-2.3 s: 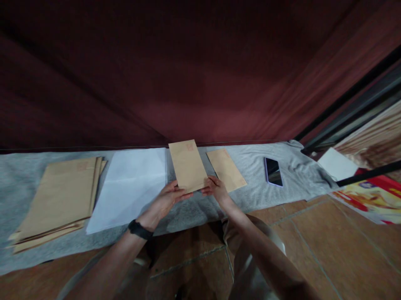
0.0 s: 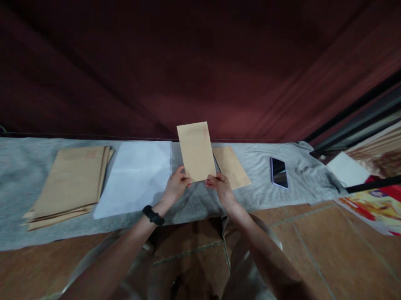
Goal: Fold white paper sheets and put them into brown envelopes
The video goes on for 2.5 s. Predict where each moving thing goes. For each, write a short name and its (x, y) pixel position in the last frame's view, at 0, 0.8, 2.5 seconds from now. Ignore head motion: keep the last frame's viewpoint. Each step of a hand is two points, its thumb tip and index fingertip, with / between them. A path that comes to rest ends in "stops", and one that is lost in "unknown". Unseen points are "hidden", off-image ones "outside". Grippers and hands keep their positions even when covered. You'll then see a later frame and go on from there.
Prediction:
small brown envelope: (197, 152) (208, 146) (197, 154)
left hand: (192, 180)/(189, 170) (190, 180)/(197, 165) (192, 181)/(196, 177)

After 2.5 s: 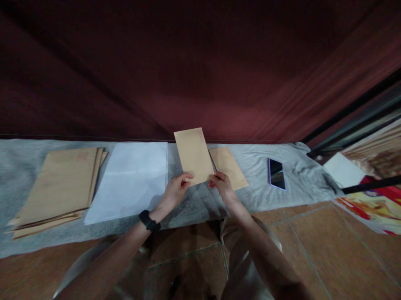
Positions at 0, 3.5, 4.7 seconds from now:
small brown envelope: (194, 156) (194, 165) (218, 161)
left hand: (189, 183)/(193, 179) (195, 188)/(198, 178) (217, 183)/(215, 174)
right hand: (207, 175)/(211, 178) (206, 187)/(205, 184) unknown

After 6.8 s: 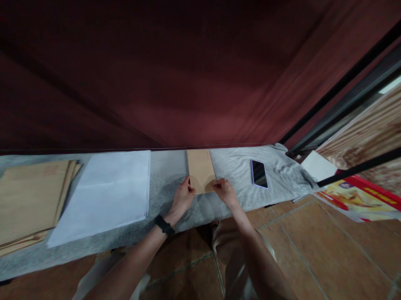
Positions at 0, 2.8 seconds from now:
left hand: (192, 191)/(195, 181) (180, 194)/(179, 182)

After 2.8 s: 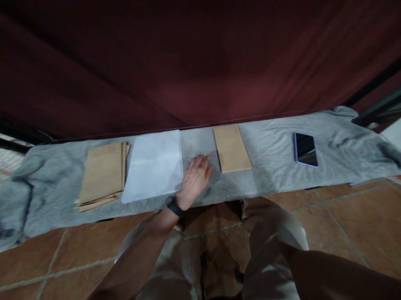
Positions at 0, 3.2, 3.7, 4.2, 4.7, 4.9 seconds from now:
small brown envelope: (232, 148) (229, 147) (241, 147) (254, 151) stops
white paper sheet: (155, 164) (190, 157) (198, 158) (200, 159) (207, 162) (207, 160)
left hand: (210, 169)/(208, 158) (181, 168)/(181, 155) (186, 168)/(188, 153) (181, 166)/(187, 153) (188, 165)/(194, 153) (191, 167)/(196, 154)

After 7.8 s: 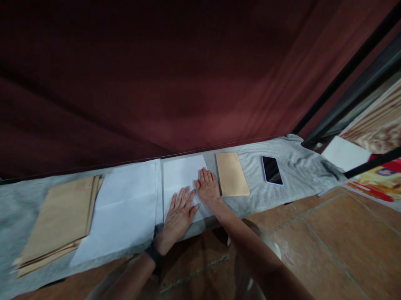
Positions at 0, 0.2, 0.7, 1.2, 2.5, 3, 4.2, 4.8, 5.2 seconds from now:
white paper sheet: (187, 189) (187, 189) (187, 189) (187, 189) (195, 186) (188, 210) (186, 193) (188, 190) (188, 190)
left hand: (195, 206)/(194, 192) (196, 221)/(193, 200) (180, 233)/(190, 212) (180, 228)/(187, 210) (166, 188)/(159, 174) (173, 211)/(174, 206) (176, 210)/(175, 201) (179, 211)/(179, 206) (190, 203)/(181, 189)
right hand: (196, 182)/(201, 171) (198, 183)/(202, 172) (200, 190)/(199, 179) (202, 192)/(202, 181) (208, 168)/(204, 169) (192, 195)/(184, 196) (186, 197)/(181, 188) (186, 203)/(182, 191) (191, 200)/(188, 188)

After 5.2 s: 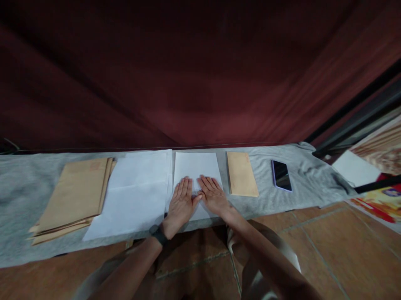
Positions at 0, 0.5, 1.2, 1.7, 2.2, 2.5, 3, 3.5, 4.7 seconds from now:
white paper sheet: (199, 183) (199, 183) (199, 183) (197, 182) (197, 179) (198, 175) (197, 173) stops
left hand: (200, 196)/(192, 181) (196, 206)/(189, 188) (187, 217)/(198, 207) (186, 204)/(187, 197) (181, 195)/(181, 194) (182, 185)/(180, 185) (179, 181)/(177, 184) (177, 178)/(175, 179) (178, 176)/(175, 168)
right hand: (201, 193)/(199, 181) (208, 195)/(211, 181) (218, 192)/(210, 183) (220, 197)/(212, 191) unknown

